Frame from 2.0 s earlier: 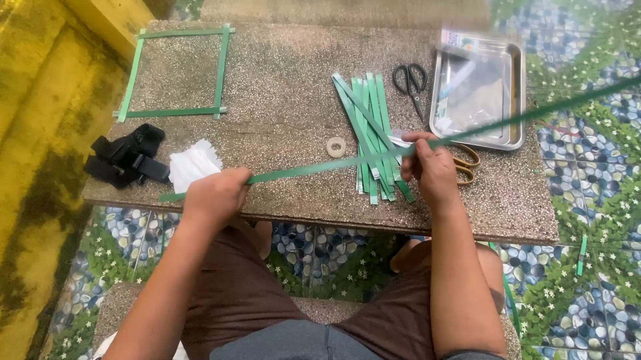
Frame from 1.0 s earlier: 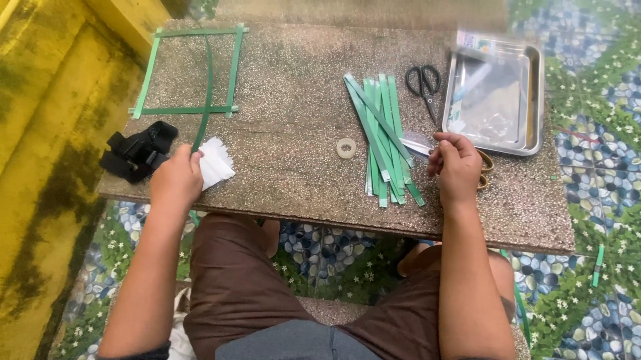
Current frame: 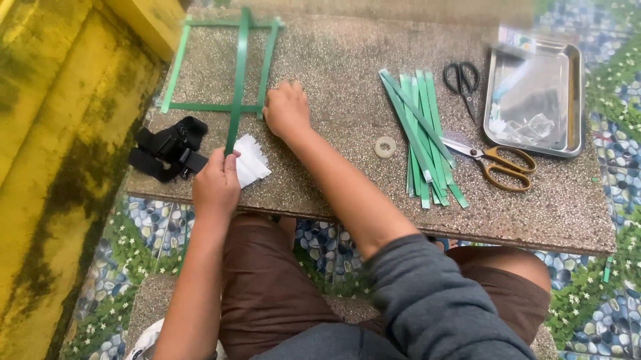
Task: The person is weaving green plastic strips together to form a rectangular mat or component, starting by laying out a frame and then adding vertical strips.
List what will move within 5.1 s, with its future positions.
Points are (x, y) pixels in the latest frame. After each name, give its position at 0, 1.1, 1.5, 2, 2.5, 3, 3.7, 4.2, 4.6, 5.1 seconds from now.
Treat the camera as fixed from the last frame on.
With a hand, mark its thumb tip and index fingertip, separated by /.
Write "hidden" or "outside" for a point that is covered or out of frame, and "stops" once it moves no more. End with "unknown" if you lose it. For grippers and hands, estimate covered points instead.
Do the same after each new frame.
long green plastic strip: (237, 100) (267, 119) (222, 88) (226, 116) (226, 130) (235, 136) (251, 125) stops
square frame of green strips: (222, 66) (501, 140) (495, 122) (486, 134) (484, 131) (485, 139) (481, 137) (483, 129) (485, 133) (375, 134)
white tissue: (248, 161) (293, 165) (213, 109) (217, 163) (209, 209) (212, 226) (213, 187) (203, 87) (226, 109) (226, 109)
left hand: (229, 154)/(236, 156) (303, 178)/(295, 154) (217, 101)/(206, 89) (212, 151)/(210, 149) (208, 194)/(204, 187) (208, 223)/(203, 221) (208, 172)/(201, 163) (183, 72)/(176, 58) (197, 78)/(190, 66) (319, 162)/(322, 147)
right hand: (267, 113)/(272, 109) (554, 214)/(553, 211) (549, 212)/(549, 210) (544, 212)/(544, 210) (540, 214)/(541, 211) (541, 215)/(542, 212) (537, 214)/(537, 212) (538, 215)/(539, 211) (539, 216)/(539, 212) (460, 202)/(462, 197)

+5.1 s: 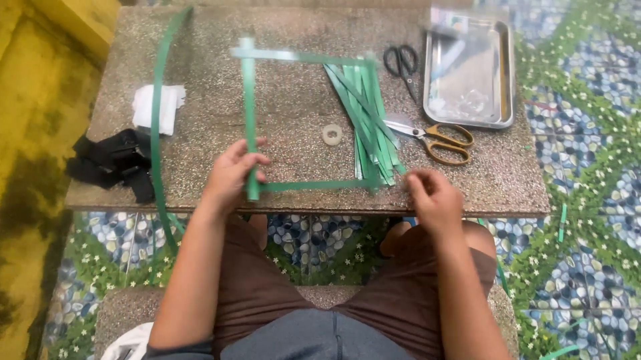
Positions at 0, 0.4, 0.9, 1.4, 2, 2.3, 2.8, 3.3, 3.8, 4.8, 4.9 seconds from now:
square frame of green strips: (311, 122) (273, 111) (276, 122) stops
gold-handled scissors: (433, 137) (431, 137) (488, 116) (492, 85) (475, 75) (477, 79) (472, 82) (476, 89) stops
left hand: (259, 155)/(263, 139) (220, 152)/(224, 138) (222, 152)/(229, 140) (218, 152)/(225, 139) stops
right hand: (402, 181)/(404, 175) (447, 151)/(447, 138) (493, 131)/(496, 133) (481, 101)/(517, 99) (443, 100)/(455, 78) (441, 108)/(451, 93) (440, 105)/(479, 69) (394, 136)/(408, 127) (395, 143)/(409, 130) (394, 142)/(405, 127) (396, 142)/(407, 125)

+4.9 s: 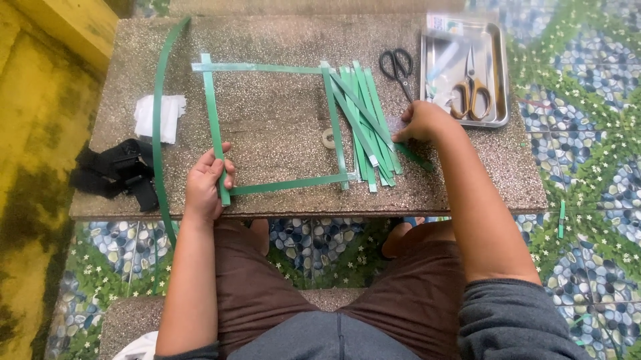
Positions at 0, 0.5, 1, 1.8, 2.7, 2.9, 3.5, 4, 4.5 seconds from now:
square frame of green strips: (275, 127) (275, 126) (276, 127) (275, 127) (276, 126) (277, 127) (248, 116) (261, 116) (265, 118)
clear round plastic lid: (397, 127) (397, 127) (397, 127) (394, 124) (488, 99) (487, 91) stops
small tape roll: (330, 138) (330, 138) (330, 138) (330, 138) (330, 138) (330, 138) (331, 135) (463, 85) (463, 70)
left hand: (220, 159)/(225, 144) (221, 159)/(225, 144) (221, 160)/(225, 145) (222, 159)/(227, 145) (222, 158)/(230, 145) (220, 158)/(227, 144) (200, 155)/(205, 140) (208, 157)/(212, 140) (211, 157)/(218, 142)
right hand: (394, 143)/(404, 126) (391, 142)/(404, 128) (390, 141)/(401, 128) (389, 141)/(397, 123) (496, 88)/(510, 88) (453, 118)/(458, 113) (338, 146)/(334, 135) (458, 85)/(463, 83) (458, 68)/(463, 62)

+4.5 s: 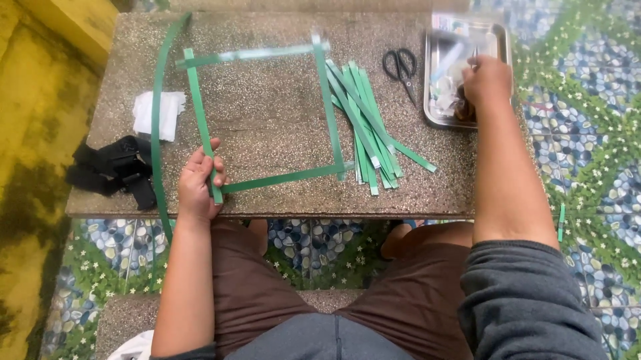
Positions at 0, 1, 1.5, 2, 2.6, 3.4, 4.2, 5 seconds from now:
clear glue bottle with blue cap: (448, 60) (493, 37) (380, 147) (378, 146) (375, 145) (405, 128) (479, 43) (478, 46)
right hand: (463, 70)/(468, 64) (498, 29)/(492, 29) (383, 160)/(363, 132) (382, 161)/(359, 137) (377, 164)/(359, 135) (380, 151)/(386, 137) (473, 55)/(480, 57) (471, 53)/(476, 60)

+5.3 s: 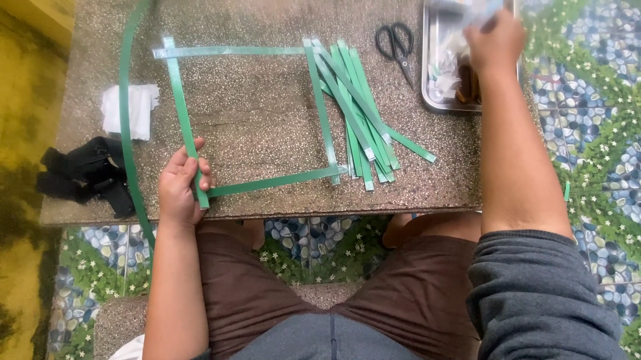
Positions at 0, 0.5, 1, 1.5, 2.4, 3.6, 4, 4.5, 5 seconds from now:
square frame of green strips: (253, 117) (254, 116) (255, 116) (253, 116) (256, 114) (254, 113) (254, 114) (295, 126) (307, 135)
clear glue bottle with blue cap: (482, 16) (484, 8) (468, 5) stops
bundle of short green strips: (360, 114) (360, 114) (360, 114) (360, 114) (360, 114) (364, 116) (365, 115) (418, 72) (358, 78)
left hand: (194, 158)/(202, 141) (194, 157)/(201, 141) (194, 156)/(202, 140) (194, 156)/(202, 140) (196, 155)/(203, 140) (193, 157)/(198, 138) (194, 157)/(199, 139) (236, 158)/(243, 145) (311, 158)/(281, 95)
right hand: (469, 27)/(477, 33) (470, 15)/(481, 22) (460, 11)/(466, 17) (456, 56)/(439, 29) (460, 68)/(444, 62) (360, 139)/(380, 125) (367, 131)/(380, 119) (409, 97)/(420, 97) (332, 82)/(339, 105)

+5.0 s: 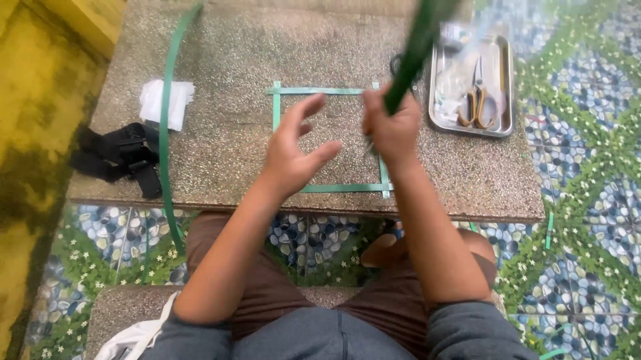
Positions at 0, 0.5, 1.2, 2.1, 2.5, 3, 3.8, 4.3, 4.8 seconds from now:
square frame of green strips: (330, 140) (330, 140) (330, 140) (330, 140) (336, 139) (347, 141) stops
bundle of short green strips: (403, 82) (347, 99) (335, 94) (248, 134) (251, 136) (249, 134) (236, 129) stops
left hand: (347, 148)/(324, 97) (372, 103)/(353, 76) (361, 84)/(354, 92) (244, 108)/(235, 106) (257, 113)/(231, 101) (251, 138)/(241, 115) (254, 146)/(249, 126) (331, 115)/(332, 96) (330, 114)/(329, 107)
right hand: (365, 92)/(369, 111) (317, 121)/(327, 128) (303, 141)/(313, 127) (380, 146)/(393, 136) (382, 148)/(391, 134) (393, 151)/(404, 139) (394, 152)/(406, 141) (396, 144)/(405, 136) (396, 144)/(405, 135)

